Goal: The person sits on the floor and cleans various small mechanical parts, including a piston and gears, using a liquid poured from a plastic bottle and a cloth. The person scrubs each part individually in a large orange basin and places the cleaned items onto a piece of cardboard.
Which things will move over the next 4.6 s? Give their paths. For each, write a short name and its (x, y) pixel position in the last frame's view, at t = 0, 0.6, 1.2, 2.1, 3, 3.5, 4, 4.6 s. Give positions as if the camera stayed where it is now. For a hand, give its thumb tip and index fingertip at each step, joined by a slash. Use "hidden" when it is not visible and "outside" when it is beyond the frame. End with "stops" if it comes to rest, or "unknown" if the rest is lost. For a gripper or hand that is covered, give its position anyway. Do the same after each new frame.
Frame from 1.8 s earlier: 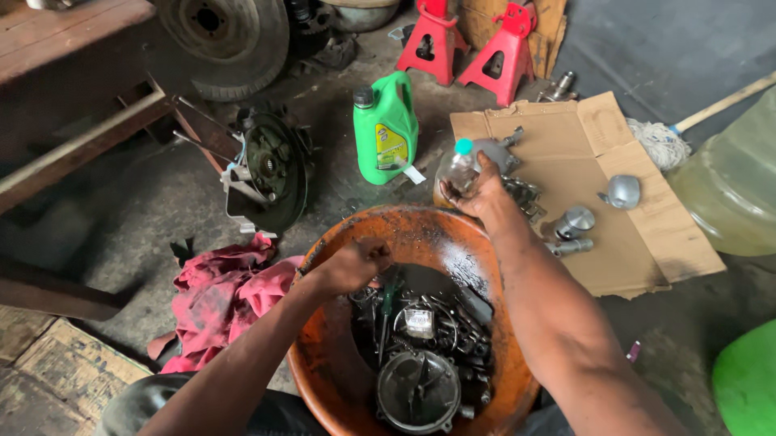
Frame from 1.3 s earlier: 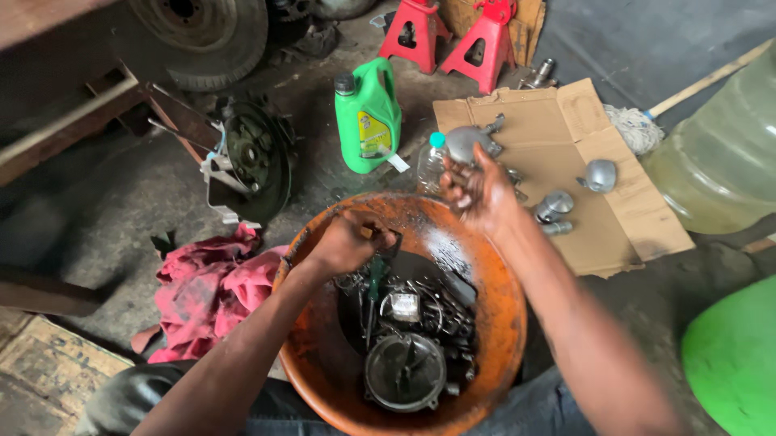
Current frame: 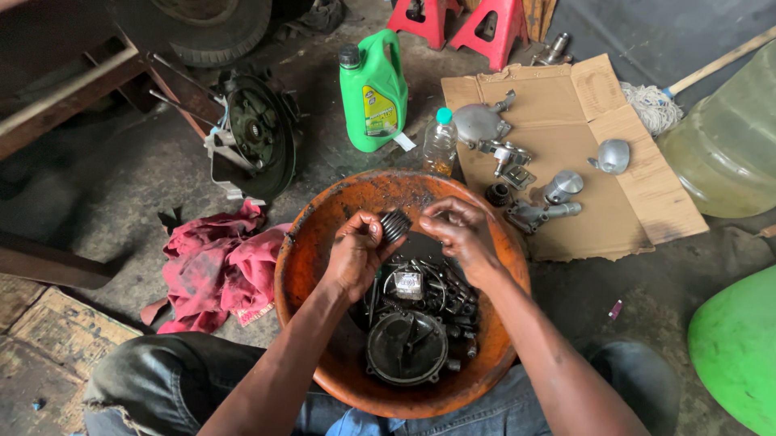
dark cylindrical bearing sleeve: (394, 225) (392, 238) (476, 196) (559, 155) (555, 162) stops
green-handled screwdriver: (375, 291) (375, 291) hidden hidden hidden hidden hidden (360, 260)
left hand: (380, 228)/(380, 229) (382, 227)/(385, 233) (400, 244)/(404, 233) (549, 162)/(553, 155) (479, 218)/(490, 206) (394, 262)/(397, 248) (386, 261)/(392, 239) (358, 240)/(352, 216)
right hand: (424, 222)/(434, 220) (418, 262)/(425, 251) (448, 242)/(440, 232) (614, 185)/(624, 179) (543, 176)/(544, 159) (438, 265)/(427, 246) (436, 262)/(434, 249) (412, 263)/(418, 259)

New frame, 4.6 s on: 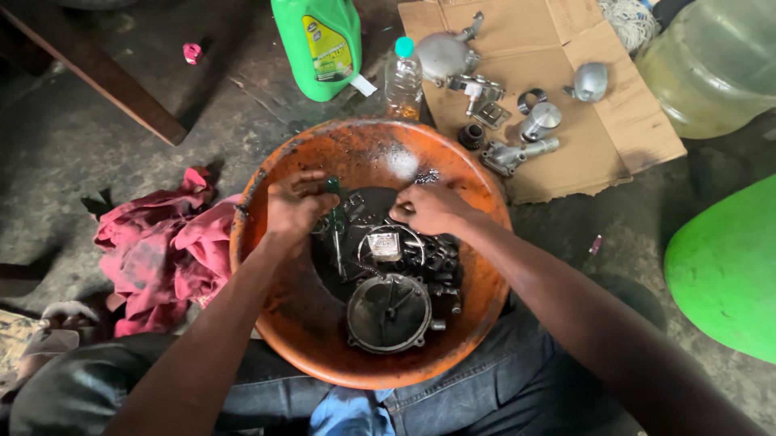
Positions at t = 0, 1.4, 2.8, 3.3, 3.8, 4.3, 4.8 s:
round metal engine cover: (389, 312) (389, 312) (362, 283) (300, 231) (307, 227) (309, 230) (314, 230)
small folded grey scrubbing pad: (384, 246) hidden (425, 181) (405, 199) (402, 206) (398, 213) (384, 209)
green-handled screwdriver: (336, 224) (375, 213) (375, 213) (375, 213) (377, 272) (361, 287) (361, 287)
left hand: (332, 201)/(322, 175) (366, 244)/(365, 232) (362, 265)/(378, 251) (230, 196)/(314, 184) (246, 194)/(320, 187) (254, 193)/(320, 188) (267, 192)/(321, 187)
right hand: (393, 220)/(400, 215) (395, 257)/(394, 240) (418, 191)/(413, 182) (409, 210)/(399, 201) (408, 249)/(396, 252) (417, 225)/(410, 217) (330, 233)/(322, 224)

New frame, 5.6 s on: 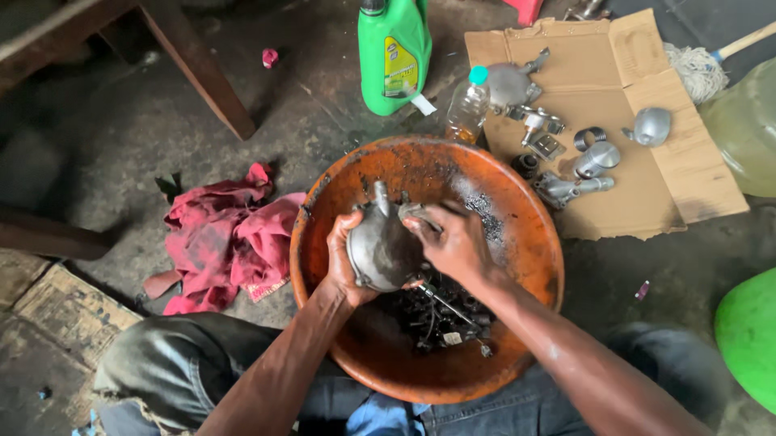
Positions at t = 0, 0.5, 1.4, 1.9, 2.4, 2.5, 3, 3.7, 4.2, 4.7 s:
round metal engine cover: (383, 247) (376, 244) (379, 244) (392, 251) (389, 248) (387, 250) (387, 255) (372, 239) (368, 241) (374, 247)
small folded grey scrubbing pad: (413, 214) (417, 238) (434, 214) (415, 210) (418, 224) (418, 224) hidden hidden (424, 239) (453, 232)
left hand: (349, 217)/(393, 215) (336, 209)/(390, 201) (361, 206)/(396, 224) (401, 265)/(403, 219) (406, 274)/(398, 203) (406, 265)/(397, 200) (371, 212)/(402, 228) (335, 199)/(378, 206) (323, 201)/(379, 199) (327, 202)/(387, 208)
right hand: (403, 246)/(397, 239) (427, 245)/(416, 237) (437, 228)/(432, 205) (414, 228)/(417, 217) (426, 231)/(427, 210) (427, 241)/(425, 222) (391, 270)/(381, 256) (394, 281)/(380, 268) (436, 250)/(424, 232) (465, 241)/(459, 221)

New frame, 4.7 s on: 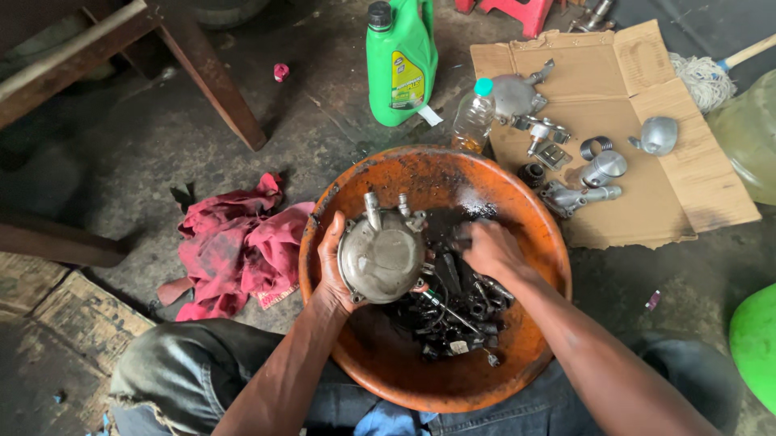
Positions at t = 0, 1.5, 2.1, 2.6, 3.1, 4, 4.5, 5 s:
round metal engine cover: (381, 256) (394, 269) (410, 275) (400, 272) (391, 270) (367, 245) (371, 259) (439, 263)
small folded grey scrubbing pad: (460, 240) (438, 221) (444, 216) (450, 212) (460, 230) (413, 250) (448, 241) (466, 224)
left hand: (335, 211)/(394, 216) (393, 251)/(411, 225) (420, 269)/(421, 224) (390, 249)/(416, 252) (351, 232)/(399, 225) (319, 211)/(367, 206) (375, 222)/(389, 206) (450, 280)/(428, 192)
right hand: (472, 249)/(466, 229) (430, 231)/(452, 217) (442, 230)/(432, 236) (447, 218)/(446, 219) (463, 245)/(452, 215) (440, 256)/(440, 245) (474, 262)/(465, 225) (480, 239)/(479, 207)

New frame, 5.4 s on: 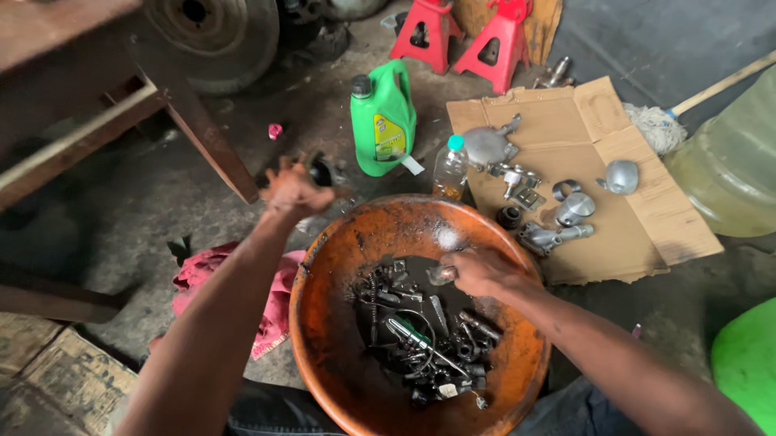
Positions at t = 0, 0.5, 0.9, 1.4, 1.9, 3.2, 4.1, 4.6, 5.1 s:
round metal engine cover: (309, 194) (280, 230) stops
small folded grey scrubbing pad: (440, 275) (436, 292) (437, 281) (435, 278) (440, 277) (416, 268) (424, 266) (436, 262) (438, 249)
thin metal piston ring: (407, 335) (407, 335) hidden hidden hidden (396, 287) (406, 294) (412, 275) (416, 274)
left hand: (350, 197)/(316, 153) (335, 204)/(302, 180) (399, 331)/(394, 298) (381, 335)/(389, 318) (407, 331)/(417, 308) (392, 280)/(394, 279) (391, 276)/(396, 275) (407, 264)/(409, 272) (402, 262)/(406, 262)
right hand: (462, 279)/(444, 274) (451, 288)/(439, 284) (450, 286)/(447, 281) (447, 279)/(445, 275) (441, 283)/(442, 270) (400, 289)/(397, 263) (406, 285)/(409, 265) (428, 277)/(427, 255) (432, 266)/(431, 240)

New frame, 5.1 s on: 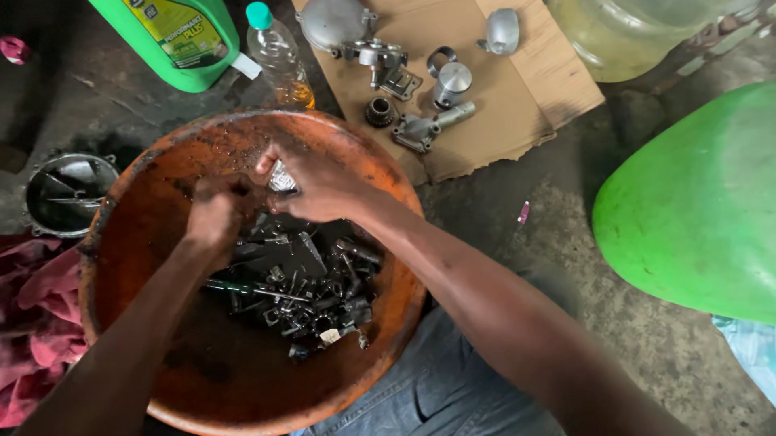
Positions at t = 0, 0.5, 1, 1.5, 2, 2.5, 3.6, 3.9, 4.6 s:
small folded grey scrubbing pad: (283, 178) (298, 170) (290, 180) (260, 198) (267, 196) (249, 206) (266, 237) (256, 228) (306, 218)
thin metal piston ring: (260, 217) (268, 214) (274, 221) (242, 234) (235, 232) (228, 251) (212, 236) (236, 284) (209, 228)
left hand: (249, 202)/(255, 201) (224, 199)/(219, 190) (220, 221)/(226, 218) (213, 222)/(218, 219) (185, 218)/(186, 226) (202, 219)/(204, 226) (159, 228)/(159, 228) (204, 235)/(210, 241) (152, 211)/(159, 217)
right hand: (279, 202)/(270, 169) (291, 191)/(274, 165) (291, 200)/(282, 173) (259, 220)/(247, 191) (259, 206)/(257, 182) (256, 224)/(237, 200) (254, 243)/(262, 211) (246, 247)/(239, 212) (301, 132)/(301, 134)

